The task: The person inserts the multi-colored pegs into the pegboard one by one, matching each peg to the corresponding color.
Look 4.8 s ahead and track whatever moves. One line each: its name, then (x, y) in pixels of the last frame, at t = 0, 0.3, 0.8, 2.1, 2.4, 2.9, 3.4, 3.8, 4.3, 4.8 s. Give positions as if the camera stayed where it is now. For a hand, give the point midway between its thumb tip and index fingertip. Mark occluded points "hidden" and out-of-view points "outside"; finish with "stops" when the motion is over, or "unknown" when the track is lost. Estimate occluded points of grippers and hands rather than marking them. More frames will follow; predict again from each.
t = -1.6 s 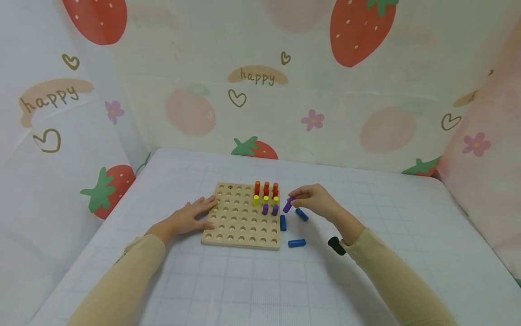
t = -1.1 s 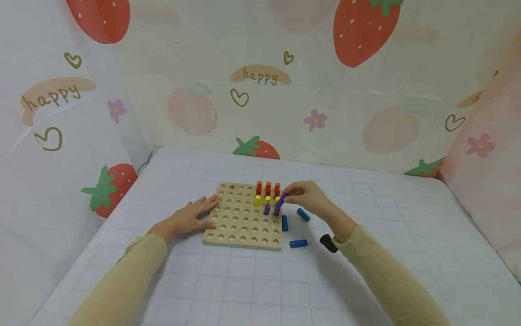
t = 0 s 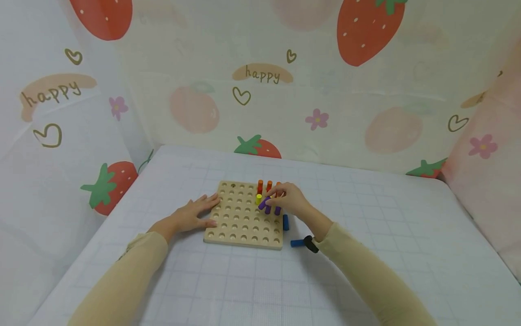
right hand: (263, 197) (259, 199) (257, 201) (280, 192) (289, 195) (297, 205) (298, 206) stops

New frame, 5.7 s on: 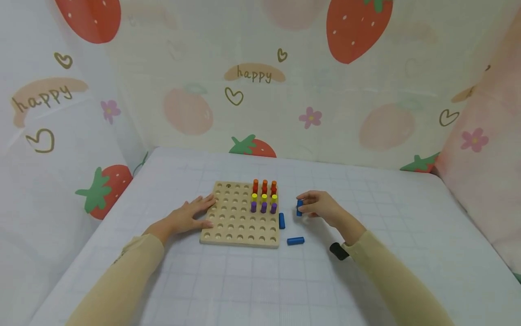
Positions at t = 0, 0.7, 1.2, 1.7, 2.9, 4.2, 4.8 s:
blue peg: (300, 208) (292, 209) (283, 211) (277, 215) stops
right hand: (292, 200) (286, 202) (279, 205) (274, 209) (273, 210) (292, 234) (292, 234)

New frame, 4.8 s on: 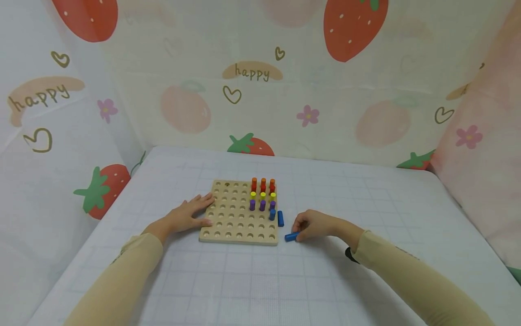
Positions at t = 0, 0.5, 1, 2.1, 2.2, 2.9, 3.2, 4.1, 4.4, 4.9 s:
blue peg: (292, 236) (292, 230) (291, 226) (286, 210) (285, 208) (276, 206) (271, 208) (263, 215) stops
right hand: (290, 231) (291, 226) (289, 221) (283, 201) (282, 200) (274, 199) (269, 201) (260, 208) stops

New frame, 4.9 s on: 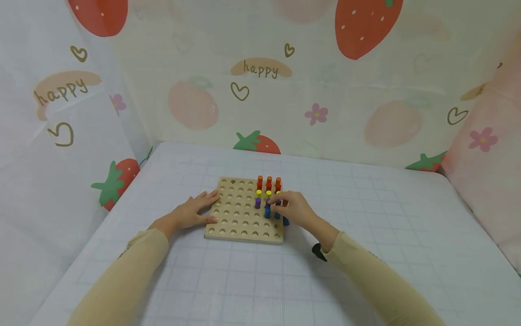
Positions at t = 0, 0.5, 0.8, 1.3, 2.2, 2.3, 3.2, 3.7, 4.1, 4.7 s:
blue peg: (286, 220) (286, 220) (286, 220) (286, 220) (287, 219) (287, 218) (289, 216) (286, 205) (276, 203) (264, 209)
right hand: (266, 204) (282, 197) (286, 200) (283, 209) (281, 213) (281, 213) (284, 207) (282, 197) (275, 195) (262, 203)

